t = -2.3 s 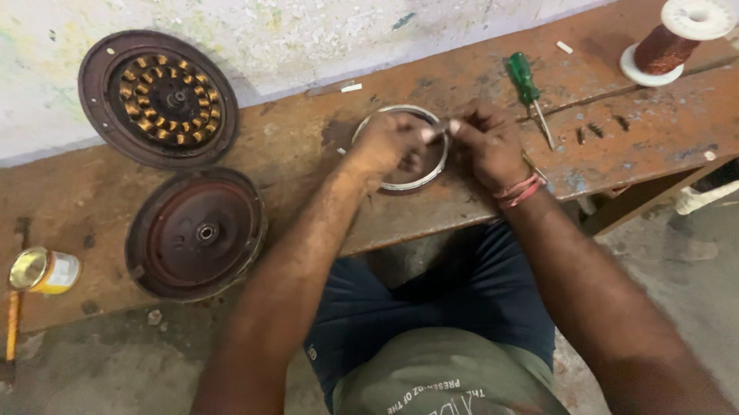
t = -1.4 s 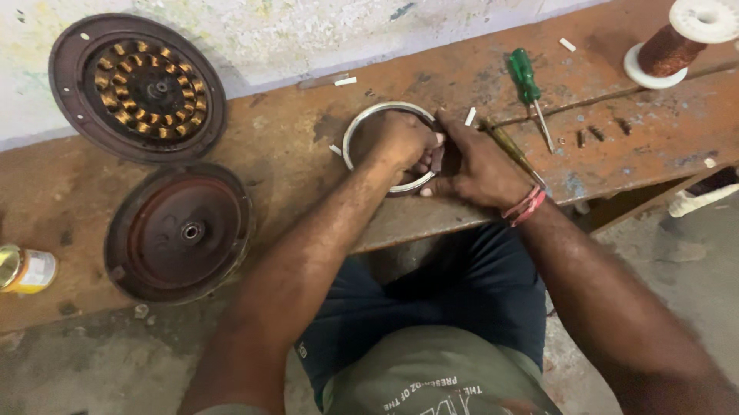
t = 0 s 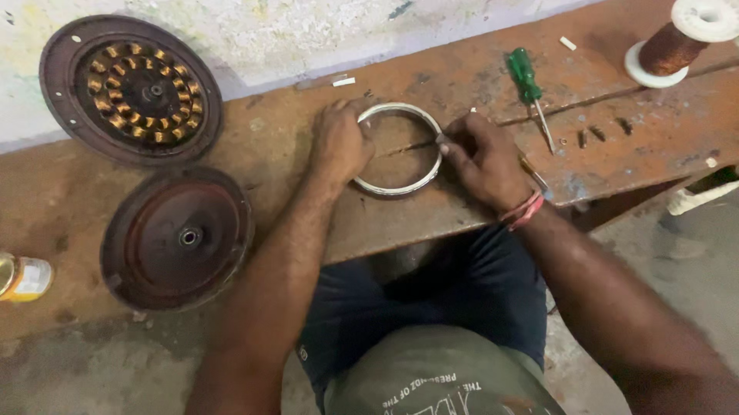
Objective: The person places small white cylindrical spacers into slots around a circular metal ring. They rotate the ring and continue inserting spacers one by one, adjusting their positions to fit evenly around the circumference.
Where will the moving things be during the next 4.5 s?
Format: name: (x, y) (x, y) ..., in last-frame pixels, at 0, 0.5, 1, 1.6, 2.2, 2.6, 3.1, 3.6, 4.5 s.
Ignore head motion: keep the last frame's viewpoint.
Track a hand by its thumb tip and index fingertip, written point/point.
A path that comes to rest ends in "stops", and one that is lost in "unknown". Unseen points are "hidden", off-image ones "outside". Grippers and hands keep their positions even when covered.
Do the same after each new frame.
small green-backed sandpaper piece: (441, 141) (440, 156) (435, 131) (444, 154) (439, 134) (440, 152) (438, 147) (437, 148) (441, 160)
right hand: (449, 148)/(452, 141) (443, 155)/(451, 156) (438, 131)/(456, 133) (445, 155)/(460, 157) (439, 134)/(456, 136) (441, 153)/(462, 153) (439, 147)/(459, 148) (438, 147)/(456, 146) (439, 157)/(457, 157)

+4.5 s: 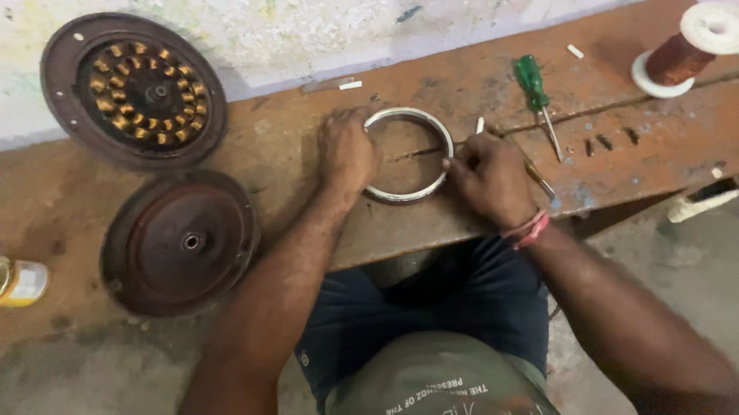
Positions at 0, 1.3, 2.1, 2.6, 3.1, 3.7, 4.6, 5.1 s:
circular metal ring: (405, 154) (398, 150) (405, 155) (405, 155) (405, 155) (406, 153) (407, 158) (408, 173)
small green-backed sandpaper piece: (447, 163) (439, 115) (463, 156) (426, 155) (440, 188) (370, 121) (382, 111) (402, 118)
left hand: (362, 137)/(369, 112) (364, 133)/(368, 109) (421, 137)/(421, 120) (419, 161)/(426, 148) (420, 198)/(426, 169) (364, 137)/(364, 123) (385, 129)/(377, 132) (394, 131)/(391, 128)
right hand: (445, 160)/(463, 161) (441, 115)/(461, 117) (469, 151)/(470, 138) (439, 165)/(436, 159) (437, 162)/(435, 155) (418, 132)/(421, 108) (425, 138)/(420, 112) (423, 138)/(420, 123)

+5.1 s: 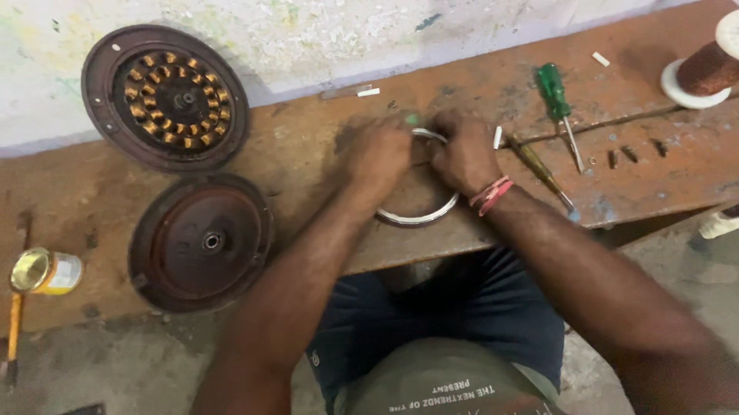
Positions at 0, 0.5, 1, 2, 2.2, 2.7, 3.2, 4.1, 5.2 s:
small green-backed sandpaper piece: (412, 120) (407, 113) (409, 113) (412, 109) (381, 124) (383, 124) (385, 122) hidden hidden
left hand: (403, 133)/(402, 130) (392, 127)/(392, 127) (396, 125)/(396, 121) (399, 118)/(402, 116) (373, 144)/(376, 136) (378, 139)/(376, 137) (375, 142)/(377, 135) (394, 141)/(385, 136) (410, 124)/(409, 122)
right hand: (432, 140)/(430, 125) (437, 134)/(438, 128) (441, 133)/(441, 126) (439, 130)/(441, 124) (442, 130)/(444, 123) (443, 131)/(445, 124) (441, 130)/(447, 124) (444, 131)/(450, 125) (439, 130)/(442, 123)

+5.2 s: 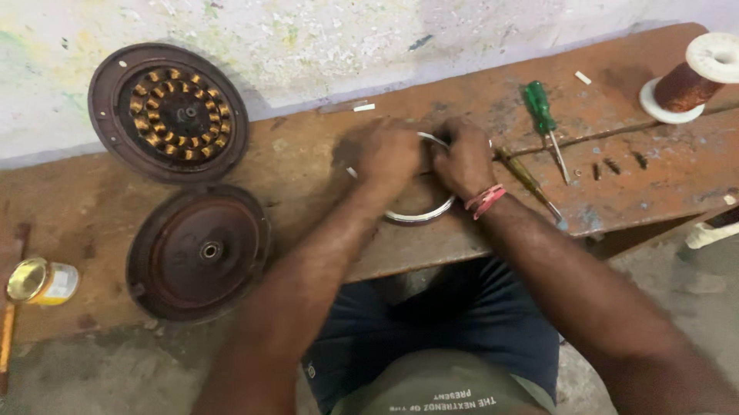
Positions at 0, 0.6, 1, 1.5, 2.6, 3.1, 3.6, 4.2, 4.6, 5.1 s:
small green-backed sandpaper piece: hidden (432, 132) (441, 131) (438, 139) (462, 167) (463, 158) stops
left hand: (410, 138)/(408, 137) (424, 137)/(426, 132) (436, 136)/(437, 119) (422, 138)/(427, 127) (396, 137)/(397, 129) stops
right hand: (436, 144)/(439, 138) (438, 140)/(444, 133) (443, 127)/(446, 119) (440, 143)/(447, 125) (464, 169)/(483, 165) (463, 158)/(479, 157) (458, 157)/(478, 154) (454, 151)/(471, 150) (458, 158)/(477, 157) (455, 156)/(477, 156)

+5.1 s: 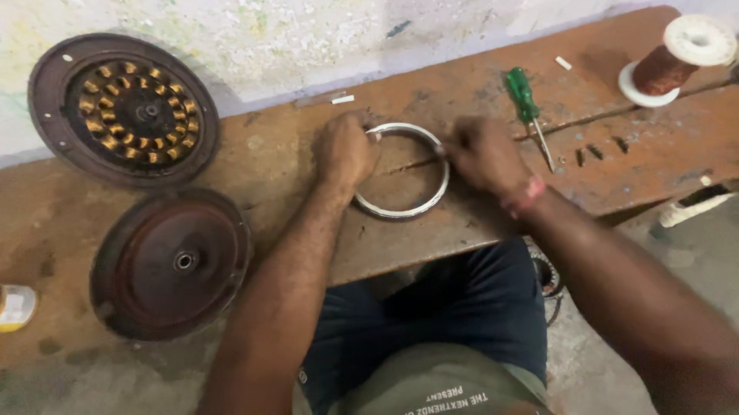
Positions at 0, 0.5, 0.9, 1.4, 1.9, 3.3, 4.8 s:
small green-backed sandpaper piece: (441, 150) (434, 142) (416, 122) (450, 159) (455, 155) (450, 154) (447, 136)
left hand: (374, 133)/(373, 126) (370, 135)/(371, 131) (372, 131)/(374, 125) (387, 136)/(370, 129) (384, 130)/(387, 122) (380, 134)/(390, 119) (372, 138)/(385, 123)
right hand: (438, 149)/(459, 149) (433, 142)/(443, 139) (415, 120)/(430, 118) (447, 160)/(459, 161) (456, 154)/(464, 153) (450, 156)/(470, 155) (447, 137)/(463, 136)

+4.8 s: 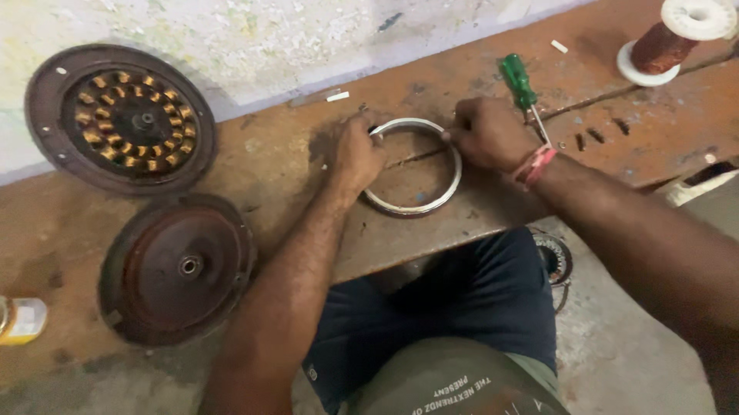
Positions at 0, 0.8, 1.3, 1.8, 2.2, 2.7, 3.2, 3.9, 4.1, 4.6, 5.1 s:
small green-backed sandpaper piece: (447, 135) (400, 121) (395, 124) (393, 121) (407, 123) (464, 138) (472, 149) (463, 153) (451, 161) (416, 127) (406, 125)
left hand: (371, 140)/(384, 125) (375, 138)/(384, 120) (375, 140)/(384, 125) (374, 139)/(383, 124) (374, 141)/(384, 126) (386, 140)/(389, 121) (407, 135)/(398, 121) (379, 140)/(380, 134) stops
right hand: (447, 136)/(462, 134) (406, 117)/(414, 113) (400, 125)/(411, 113) (398, 122)/(410, 113) (408, 124)/(422, 117) (461, 142)/(476, 146) (474, 149)/(485, 155) (464, 153)/(472, 152) (452, 161)/(465, 155) (416, 127)/(429, 122) (407, 124)/(415, 114)

